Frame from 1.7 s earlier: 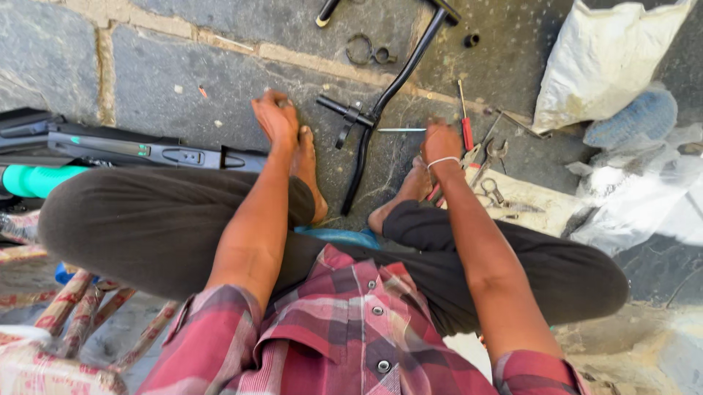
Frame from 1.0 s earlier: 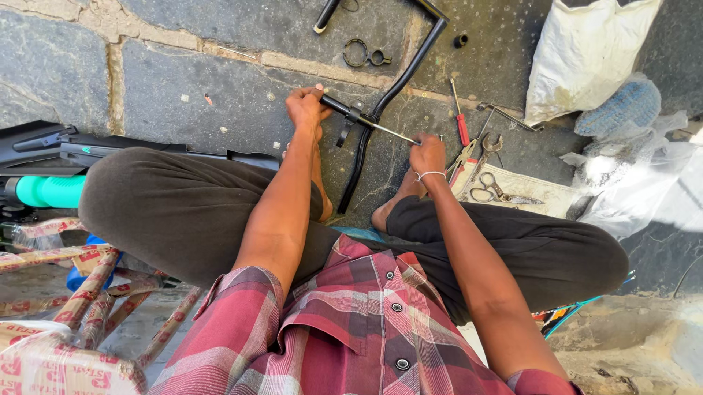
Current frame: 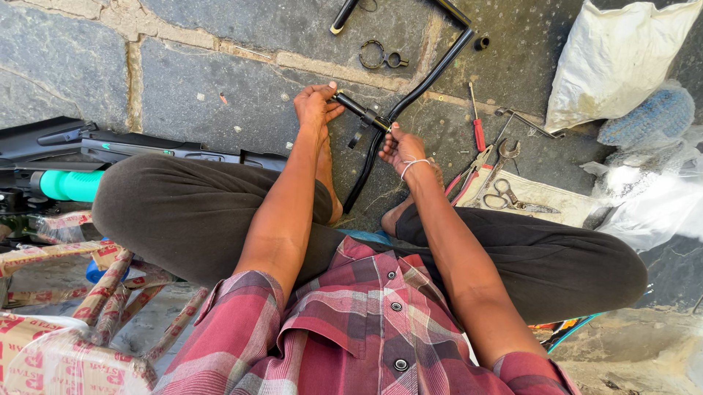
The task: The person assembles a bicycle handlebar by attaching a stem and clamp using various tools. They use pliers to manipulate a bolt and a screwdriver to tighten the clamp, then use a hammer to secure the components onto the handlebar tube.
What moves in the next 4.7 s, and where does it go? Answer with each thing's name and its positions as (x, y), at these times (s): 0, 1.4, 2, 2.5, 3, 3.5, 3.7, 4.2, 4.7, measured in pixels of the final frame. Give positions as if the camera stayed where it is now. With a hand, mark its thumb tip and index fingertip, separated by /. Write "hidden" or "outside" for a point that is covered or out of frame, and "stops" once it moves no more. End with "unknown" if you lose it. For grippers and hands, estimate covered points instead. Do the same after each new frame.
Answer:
right hand: (394, 124)/(390, 134) (391, 128)/(387, 139) (389, 132)/(387, 132) (394, 127)/(387, 137) (392, 137)/(387, 135) (389, 149)/(382, 143) (386, 148)/(379, 142) (391, 129)/(386, 136) (387, 128)/(384, 138)

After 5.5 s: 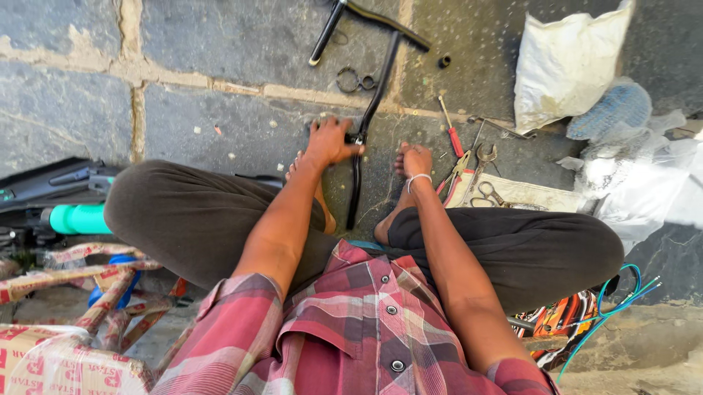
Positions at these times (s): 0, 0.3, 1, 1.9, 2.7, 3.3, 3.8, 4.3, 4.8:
black handlebar with stem and clamp: (360, 137) (349, 135) (215, 83) (225, 76) stops
black handlebar with stem: (345, 4) (345, 4) (345, 4) (362, 2) (373, 131) stops
left hand: (360, 150)/(349, 121) (338, 144)/(340, 130) (243, 83)/(215, 69) (358, 11)/(351, 21) (340, 108)/(342, 114) (321, 121)/(324, 114) (316, 119)/(317, 111) (314, 119)/(312, 106) (315, 118)/(312, 106)
right hand: (403, 144)/(400, 153) (436, 144)/(430, 143) (401, 142)/(397, 143) (397, 120)/(394, 121) (384, 131)/(381, 127) (383, 132)/(379, 131) (379, 133)/(376, 132) (381, 132)/(376, 127) (382, 138)/(381, 127)

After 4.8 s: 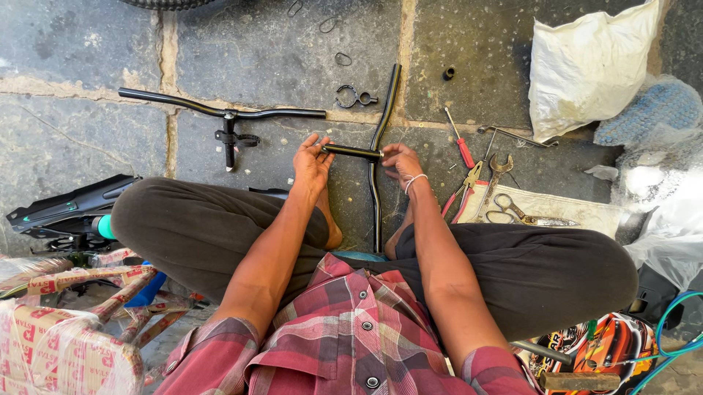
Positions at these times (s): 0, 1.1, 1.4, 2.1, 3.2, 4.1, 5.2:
black handlebar with stem: (373, 155) (372, 155) (372, 155) (372, 155) (372, 155) (373, 144) (344, 140)
long silver bolt: (381, 155) (404, 160) (405, 125) stops
black double-ring clamp: (356, 97) (356, 97) (356, 97) (364, 99) (341, 87) (219, 122) (320, 157)
small black sleeve: (448, 74) (448, 74) (448, 74) (450, 74) (343, 75) hidden hidden
red-handled pliers: (465, 187) (465, 187) (465, 187) (465, 187) (465, 187) (465, 187) (466, 166)
left hand: (318, 146)/(317, 135) (303, 146)/(302, 137) (303, 146)/(302, 140) (354, 115)/(361, 101) (351, 75)/(368, 66) (232, 99)/(249, 87) (317, 142)/(331, 144)
right hand: (386, 161)/(385, 150) (431, 156)/(428, 155) (452, 165)/(461, 164) (447, 87)/(464, 71) (358, 81)/(363, 69) (358, 152)/(356, 143) (446, 156)/(461, 147)

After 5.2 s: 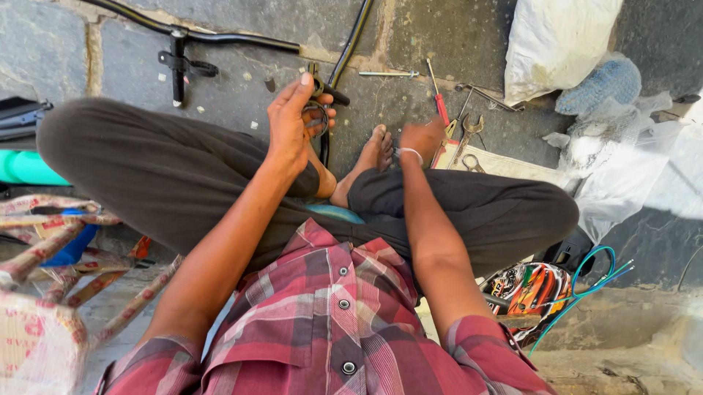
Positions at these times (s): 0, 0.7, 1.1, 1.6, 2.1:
black double-ring clamp: (314, 102) (324, 108) (335, 109) (341, 109) (346, 107)
red-handled pliers: (445, 140) (460, 135) (424, 48) (319, 98) (324, 80)
left hand: (305, 82)/(317, 88) (307, 86)/(318, 89) (318, 91)/(326, 91) (323, 94)/(331, 97) (328, 94)/(337, 95)
right hand: (419, 126)/(435, 119) (456, 128)/(460, 127) (413, 90)/(419, 76) (351, 135)/(333, 97) (357, 128)/(340, 83)

